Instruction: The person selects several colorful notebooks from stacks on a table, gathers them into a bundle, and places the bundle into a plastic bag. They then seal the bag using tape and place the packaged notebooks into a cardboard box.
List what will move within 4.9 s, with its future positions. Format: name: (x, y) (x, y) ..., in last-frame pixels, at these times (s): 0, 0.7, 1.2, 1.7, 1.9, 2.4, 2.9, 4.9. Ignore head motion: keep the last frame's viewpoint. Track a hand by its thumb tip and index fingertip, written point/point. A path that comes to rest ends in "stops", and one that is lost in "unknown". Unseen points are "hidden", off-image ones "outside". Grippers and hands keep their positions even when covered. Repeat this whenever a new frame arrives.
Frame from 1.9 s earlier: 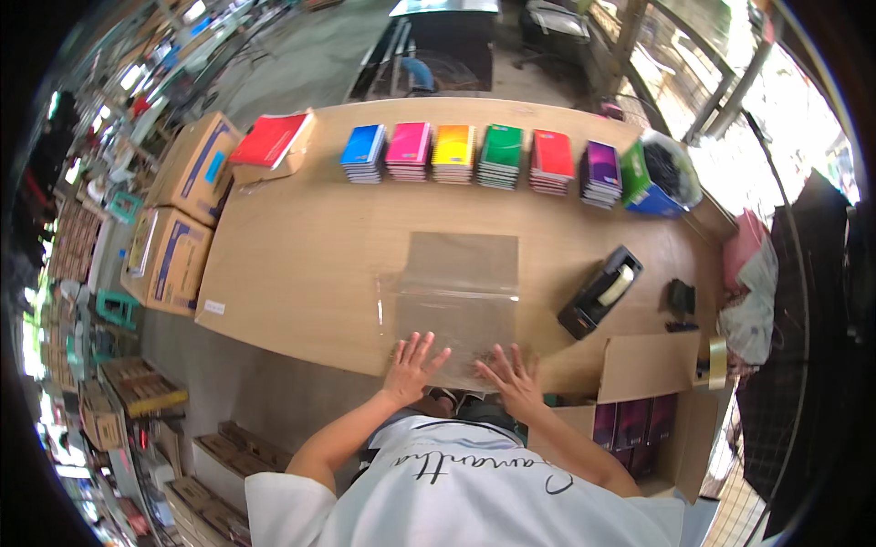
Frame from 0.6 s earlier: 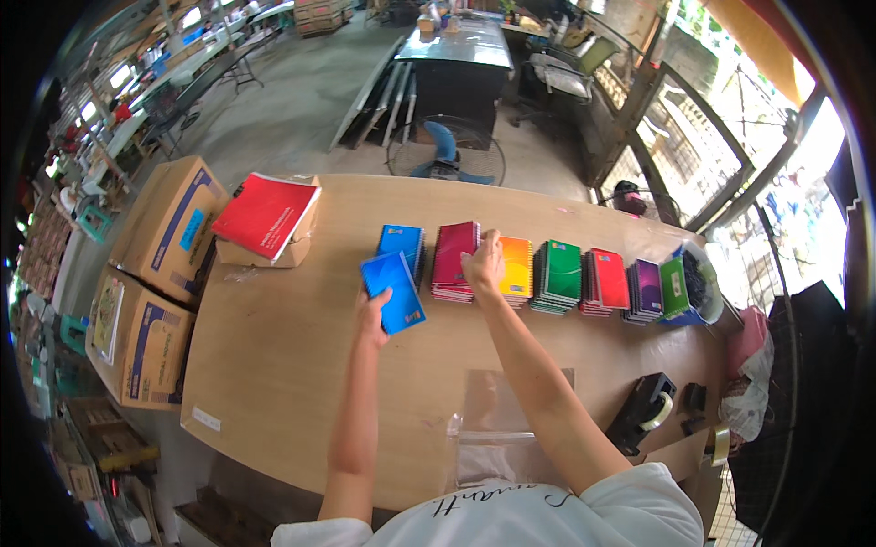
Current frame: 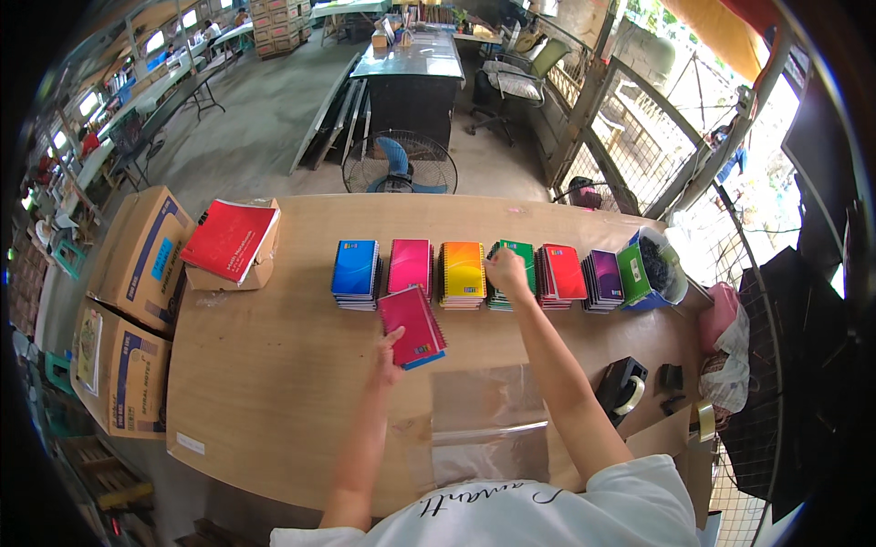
bundle of colorful spiral notebooks: (412, 327) (427, 336) (452, 334) (462, 331) (463, 343) (464, 360) (466, 391) (465, 374)
red spiral notebook: hidden hidden hidden (555, 268) (517, 272) (492, 292) (571, 274) (571, 274)
left hand: (400, 328)/(403, 318) (414, 333)/(411, 320) (432, 328)/(446, 324) (445, 328)/(446, 320) (438, 331)/(453, 328) (450, 349)/(460, 349) (438, 383)/(457, 374) (446, 376)/(453, 364)
right hand: (483, 264)/(494, 264) (454, 257)/(475, 241) (580, 268)/(592, 271) (565, 270)/(564, 262) (551, 298)/(526, 277) (549, 328)/(538, 314) (507, 389)/(482, 388) (518, 269)/(539, 254)

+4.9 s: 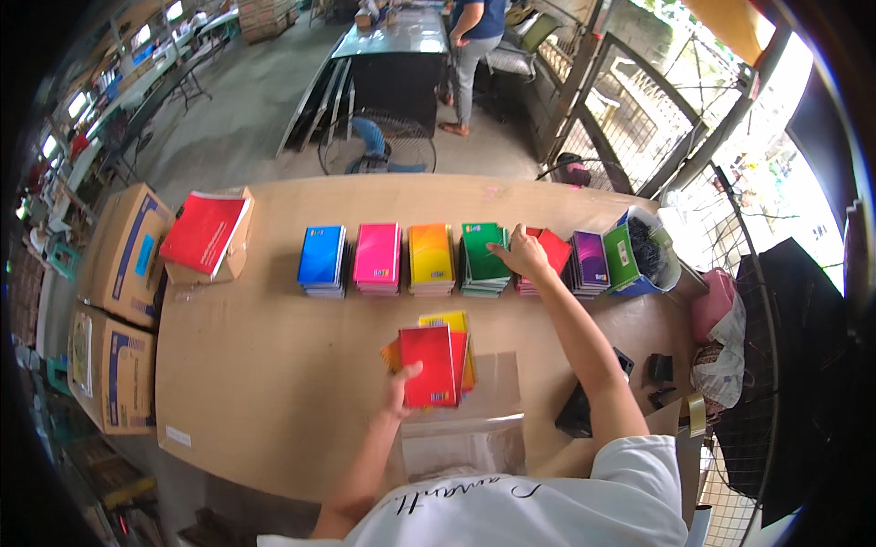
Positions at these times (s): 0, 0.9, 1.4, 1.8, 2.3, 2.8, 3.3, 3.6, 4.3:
bundle of colorful spiral notebooks: (431, 364) (420, 346) (421, 343) (459, 385) (466, 369) (484, 434) (512, 460) (485, 425) (455, 419)
clear plastic bag: (463, 446) (463, 446) (463, 446) (463, 446) (463, 446) (463, 446) (447, 465) stops
left hand: (414, 365)/(423, 352) (401, 348)/(415, 336) (404, 344)/(412, 334) (445, 370)/(461, 366) (456, 354)/(469, 353) (477, 457)/(489, 417) (451, 462)/(450, 425) (449, 465)/(425, 396) (453, 452)/(434, 387)
right hand: (495, 250)/(518, 234) (485, 252)/(510, 234) (499, 250)/(496, 232) (505, 356)/(485, 347) (605, 268)/(600, 257) (549, 404)/(511, 395) (525, 474)/(517, 443) (487, 455)/(501, 407) (453, 457)/(479, 392)

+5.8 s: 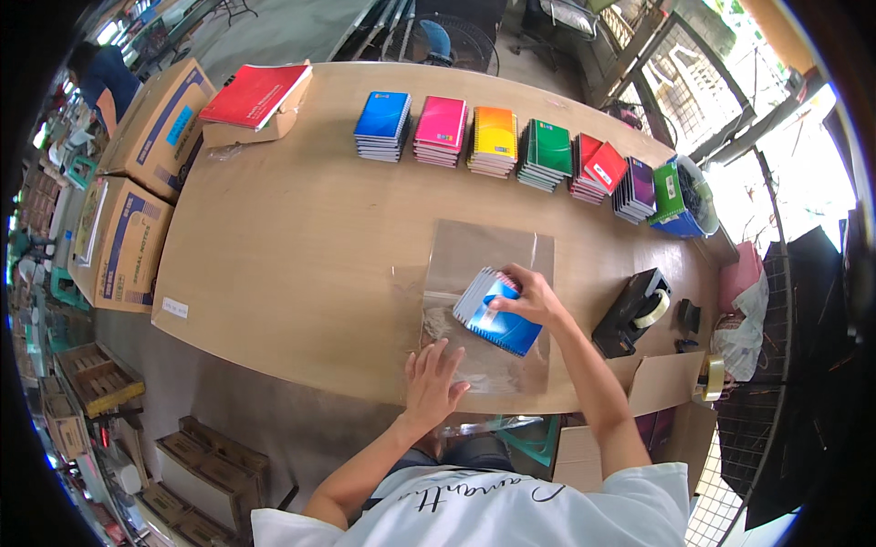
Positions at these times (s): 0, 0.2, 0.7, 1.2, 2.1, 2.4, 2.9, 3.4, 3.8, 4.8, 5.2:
clear plastic bag: (485, 349) (485, 349) (485, 349) (485, 349) (480, 349) (482, 353) (488, 345) (495, 324) (497, 305) stops
left hand: (470, 385)/(461, 348) (467, 387)/(461, 354) (465, 387)/(461, 354) (469, 389)/(470, 354) (452, 384)/(455, 368) (447, 380)/(440, 373) (458, 363)/(464, 350) (506, 376)/(518, 340) (503, 370)/(519, 332) (496, 365)/(511, 324) (497, 361)/(509, 321)
right hand: (490, 305)/(499, 279) (472, 305)/(487, 281) (468, 297)/(485, 274) (471, 294)/(483, 263) (526, 304)/(532, 302) (510, 377)/(518, 372) (505, 374)/(506, 370) (533, 312)/(536, 311) (504, 274)/(512, 274) (509, 249)/(510, 246) (512, 258)/(508, 253)

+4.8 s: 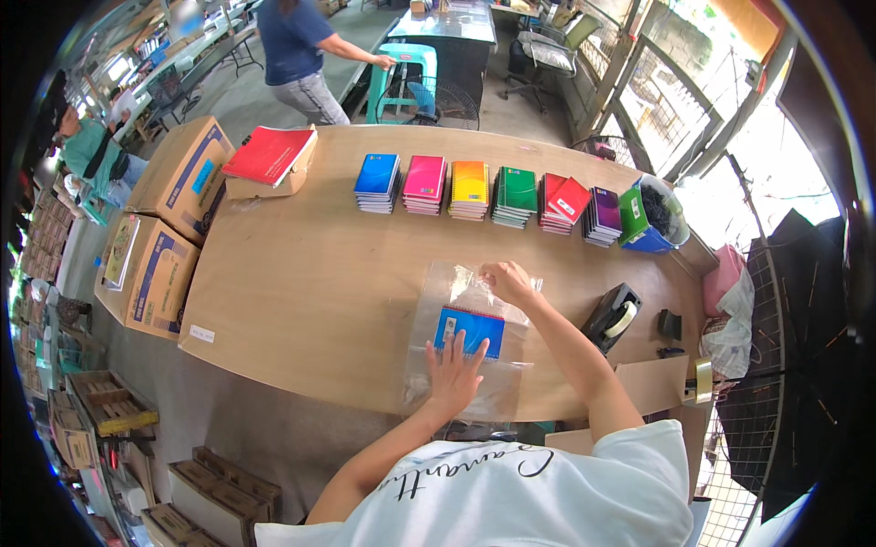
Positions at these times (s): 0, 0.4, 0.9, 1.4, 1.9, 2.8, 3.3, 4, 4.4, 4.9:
left hand: (479, 379)/(488, 341) (481, 376)/(487, 340) (482, 372)/(489, 338) (480, 372)/(489, 338) (481, 373)/(486, 335) (478, 376)/(484, 337) (481, 378)/(489, 337) (481, 361)/(465, 325) (485, 355)/(465, 325) (449, 322)/(456, 316)
right hand: (487, 281)/(487, 278) (489, 287)/(485, 284) (481, 277)/(481, 276) (487, 294)/(482, 288) (485, 303)/(479, 297) (476, 280)/(474, 275) (482, 305)/(474, 302) (473, 334)/(465, 329) (472, 341)/(464, 334) (465, 362)/(466, 331)

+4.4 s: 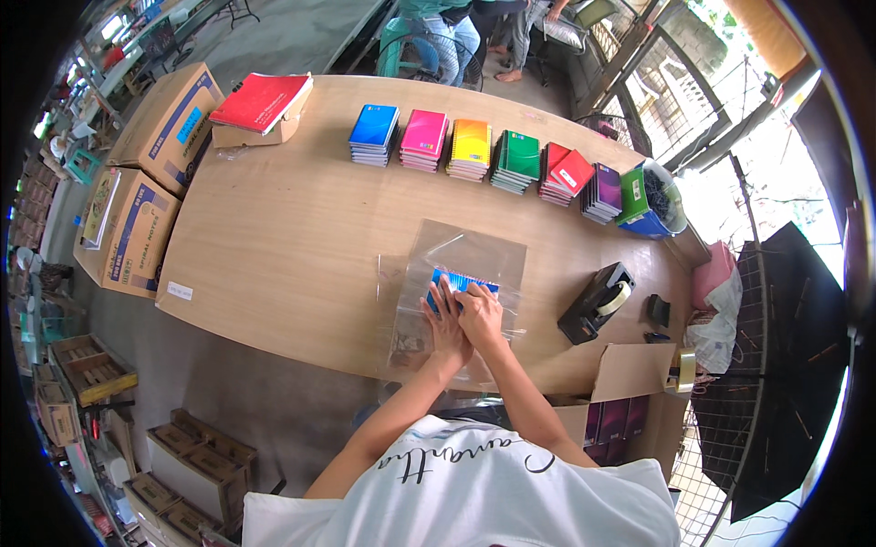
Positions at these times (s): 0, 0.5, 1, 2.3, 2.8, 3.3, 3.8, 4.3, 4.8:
bundle of colorful spiral notebooks: (463, 293) (463, 293) (463, 293) (458, 299) (455, 299) (473, 316) (471, 323) (468, 318) (470, 325)
clear plastic bag: (463, 293) (462, 298) (467, 301) (459, 300) (456, 300) (470, 323) (468, 328) (468, 325) (470, 332)
left hand: (474, 322)/(456, 288) (441, 285)/(449, 278) (446, 322)/(454, 304) (454, 328)/(460, 311) (422, 318)/(414, 306) (474, 355)/(443, 303) (432, 338)/(454, 317) (425, 339)/(472, 331) (475, 358)/(475, 327)
right hand: (463, 306)/(456, 298) (454, 328)/(458, 295) (468, 330)/(469, 307) (464, 313)/(502, 275) (460, 306)/(482, 256) (463, 346)/(491, 296) (507, 327)/(498, 320) (469, 322)/(483, 265) (470, 317)/(489, 256)

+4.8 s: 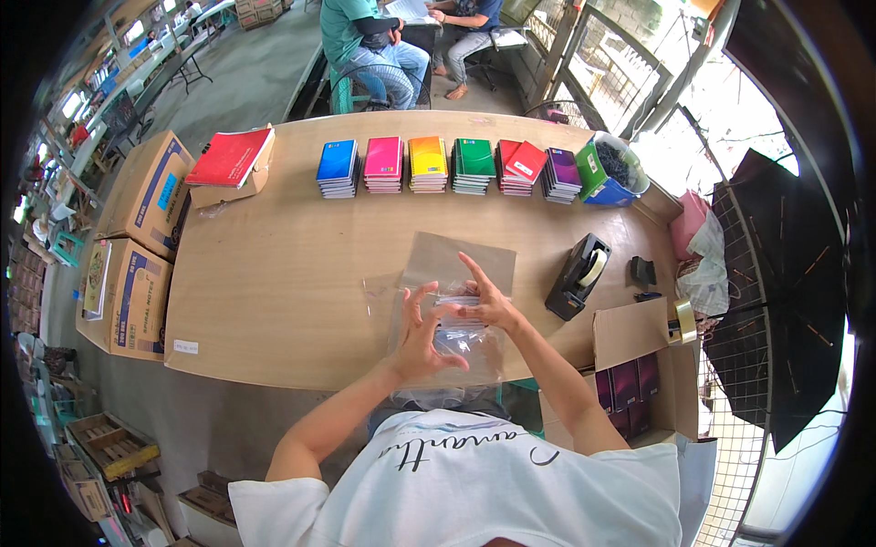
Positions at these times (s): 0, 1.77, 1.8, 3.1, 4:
bundle of colorful spiral notebooks: (458, 321) (458, 319) (457, 320) (467, 318) (475, 308)
clear plastic bag: (458, 327) (460, 320) (459, 321) (478, 316) (473, 314)
left hand: (468, 348)/(460, 319) (454, 319)/(448, 318) (454, 319)/(447, 318) (455, 327)/(433, 268) (474, 334)/(465, 285)
right hand: (457, 314)/(462, 255) (574, 300)/(571, 305) (571, 304)/(567, 308) (483, 337)/(475, 308) (483, 341)/(484, 288)

